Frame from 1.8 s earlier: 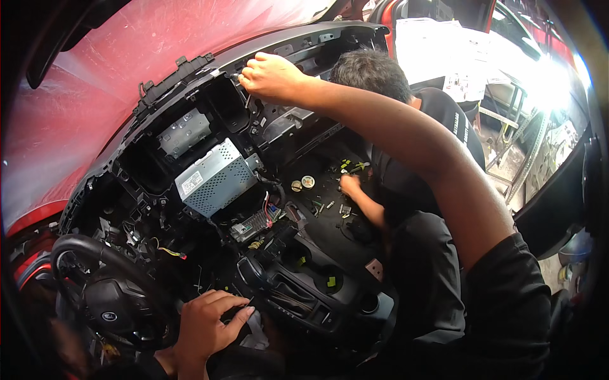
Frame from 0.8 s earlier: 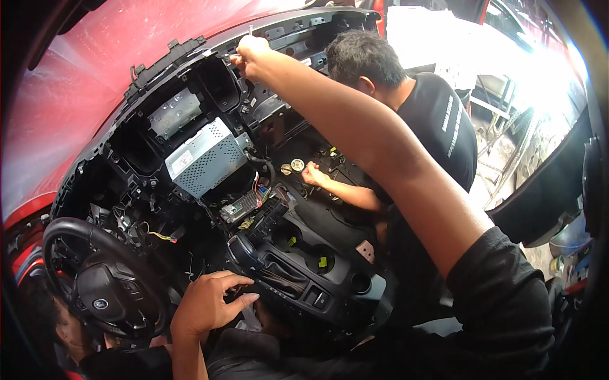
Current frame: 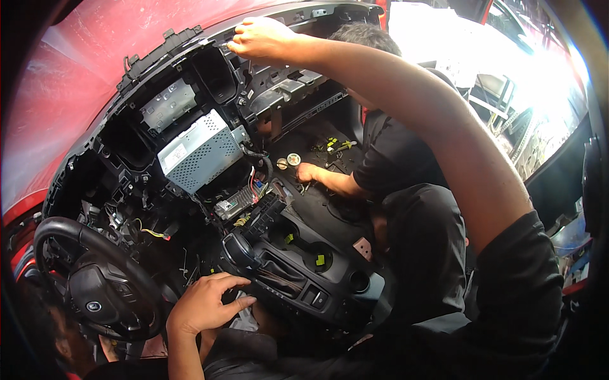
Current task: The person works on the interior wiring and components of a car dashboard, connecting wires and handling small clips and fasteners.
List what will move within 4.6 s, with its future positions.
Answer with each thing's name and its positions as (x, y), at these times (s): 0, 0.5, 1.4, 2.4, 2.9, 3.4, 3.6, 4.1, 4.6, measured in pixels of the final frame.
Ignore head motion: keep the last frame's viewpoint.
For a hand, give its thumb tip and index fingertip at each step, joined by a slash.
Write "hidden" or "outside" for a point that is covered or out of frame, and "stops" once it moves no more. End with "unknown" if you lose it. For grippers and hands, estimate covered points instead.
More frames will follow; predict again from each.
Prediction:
metal T-handle socket wrench: (231, 46) (230, 64) (222, 34) (229, 43) (217, 45) (231, 63) (216, 51) (232, 74) (265, 238)
left hand: (255, 303)/(247, 284) (257, 308)/(248, 287) (245, 311)/(239, 292) (257, 306)/(249, 285) (259, 306)/(251, 285) (259, 308)/(252, 287) (263, 307)/(257, 286) (255, 297)/(251, 275) (250, 265)/(243, 240)
right hand: (248, 51)/(242, 44) (240, 59)/(241, 54) (224, 48)/(229, 49) (241, 50)/(242, 48) (238, 51)/(242, 51) (230, 54)/(237, 53) (221, 58)/(229, 51) (249, 75)/(251, 73) (281, 241)/(281, 240)

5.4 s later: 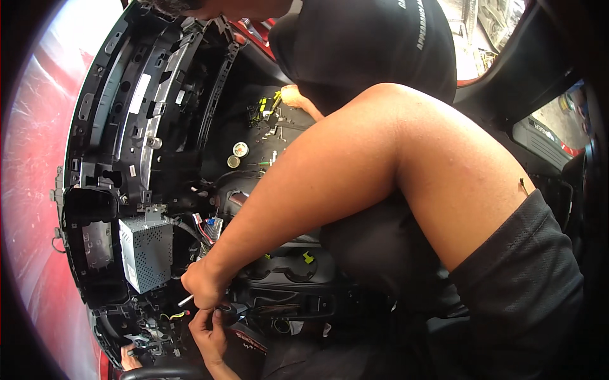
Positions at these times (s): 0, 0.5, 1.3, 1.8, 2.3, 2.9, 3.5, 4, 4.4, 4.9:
metal T-handle socket wrench: (187, 299) (194, 286) (217, 274) (216, 272) (202, 264) (173, 221) (200, 196) (201, 223) (203, 246) (207, 273)
left hand: (216, 309)/(218, 309) (218, 300)/(218, 302) (221, 290)/(220, 285) (219, 285)/(216, 280) (212, 279)/(199, 266) (213, 281)/(197, 268) (216, 280)/(213, 274) (214, 280)/(213, 276) (228, 283)/(216, 273) (233, 277)/(231, 279)
right hand: (217, 304)/(222, 302) (218, 295)/(219, 297) (221, 279)/(218, 280) (219, 274)/(216, 274) (208, 258)/(203, 260) (179, 221)/(173, 218) (200, 195)/(200, 199) (293, 248)/(295, 240) (285, 246)/(300, 233) (202, 291)/(210, 286)

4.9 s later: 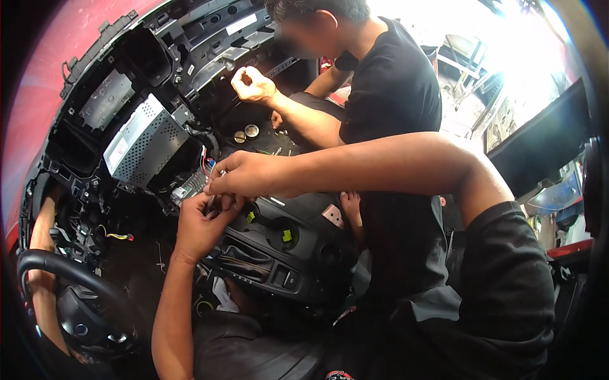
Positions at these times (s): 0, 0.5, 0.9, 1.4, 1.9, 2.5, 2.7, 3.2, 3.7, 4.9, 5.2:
metal T-handle socket wrench: (215, 185) (229, 178) (187, 192) (166, 199) (198, 238) (200, 207) (199, 203) (198, 234) (161, 159) outside outside
left hand: (233, 206)/(228, 208) (219, 189)/(226, 207) (194, 211)/(203, 230) (168, 229)/(172, 225) (171, 238)/(185, 227) (190, 233)/(206, 243) (177, 248)/(182, 242) (155, 281)/(146, 267) (184, 283)/(159, 261) (245, 209)/(233, 192) (248, 208)/(238, 191)
right hand: (208, 194)/(212, 198) (223, 195)/(236, 199) (193, 199)/(195, 217) (180, 221)/(176, 223) (211, 258)/(202, 254) (206, 241)/(202, 243) (205, 229)/(199, 234) (212, 221)/(204, 220) (186, 168)/(171, 171) outside outside

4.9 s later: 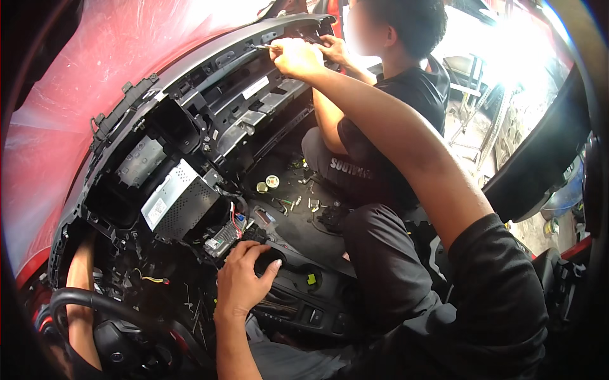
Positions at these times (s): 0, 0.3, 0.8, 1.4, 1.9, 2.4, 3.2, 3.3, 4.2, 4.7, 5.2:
metal T-handle socket wrench: (268, 47) (272, 45) (270, 44) (272, 44) (285, 44) (300, 221) (327, 248) (325, 249) (330, 251) (330, 258) (316, 262)
left hand: (276, 262)/(265, 248) (279, 260)/(268, 246) (296, 254)/(286, 238) (296, 258)/(286, 243) (287, 247)/(276, 231) (301, 238)/(282, 220) (324, 261)/(313, 256) (323, 262)/(313, 257) (319, 265)/(315, 271) (324, 270)/(312, 277) (309, 266)/(300, 265)
right hand: (275, 56)/(274, 56) (279, 56)/(274, 51) (285, 55)/(280, 53) (281, 38)/(275, 37) (287, 39)/(280, 45) (293, 207)/(288, 210) (341, 264)/(318, 222) (336, 267)/(317, 225) (338, 231)/(325, 243) (321, 256)/(317, 263) (319, 260)/(315, 260)

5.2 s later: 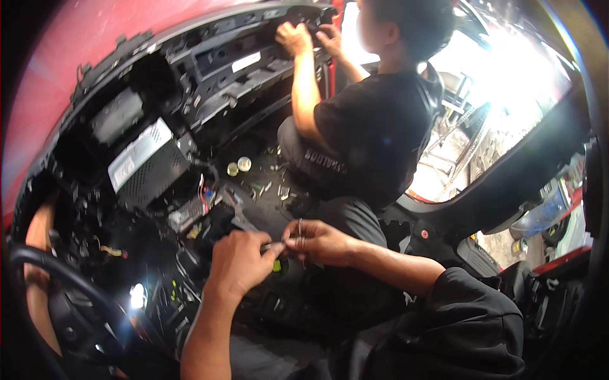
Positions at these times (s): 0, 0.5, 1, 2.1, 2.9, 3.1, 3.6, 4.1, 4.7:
metal T-handle socket wrench: (287, 243) (297, 189) (318, 185) (298, 190) (298, 189) (291, 195) (286, 187) (267, 51) (271, 26)
left hand: (281, 246)/(270, 244) (219, 261)/(213, 240) (202, 300)/(196, 295) (199, 300)/(197, 297) (272, 363)/(264, 362) (286, 374)/(280, 374) (159, 332)/(157, 332) (250, 204)/(256, 198) (230, 200)/(236, 193)
right hand: (291, 240)/(286, 241) (320, 196)/(313, 193) (338, 189)/(330, 185) (316, 187)/(310, 187) (316, 183)/(310, 183) (311, 187)/(304, 188) (295, 183)/(295, 187) (280, 56)/(275, 49) (276, 37)/(271, 27)

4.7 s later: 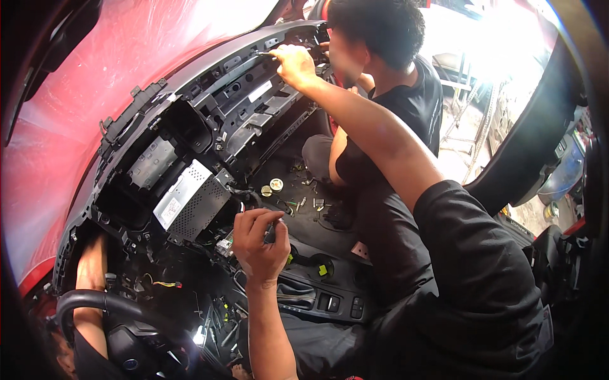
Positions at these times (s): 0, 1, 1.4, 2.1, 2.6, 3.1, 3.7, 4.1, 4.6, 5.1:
left hand: (275, 222)/(279, 215) (277, 221)/(282, 216) (284, 219)/(286, 214) (288, 222)/(290, 218) (290, 222)/(293, 217) (287, 224)/(289, 219) (291, 225)/(293, 221) (295, 228)/(298, 223) (282, 220)/(283, 215) (293, 225)/(295, 219)
right hand: (279, 64)/(272, 55) (279, 58)/(274, 52) (281, 54)/(277, 54) (285, 61)/(277, 55) (284, 52)/(278, 45) (275, 51)/(276, 46) (287, 61)/(282, 60) (285, 58)/(283, 57) (268, 52)/(264, 47) (282, 63)/(285, 63)

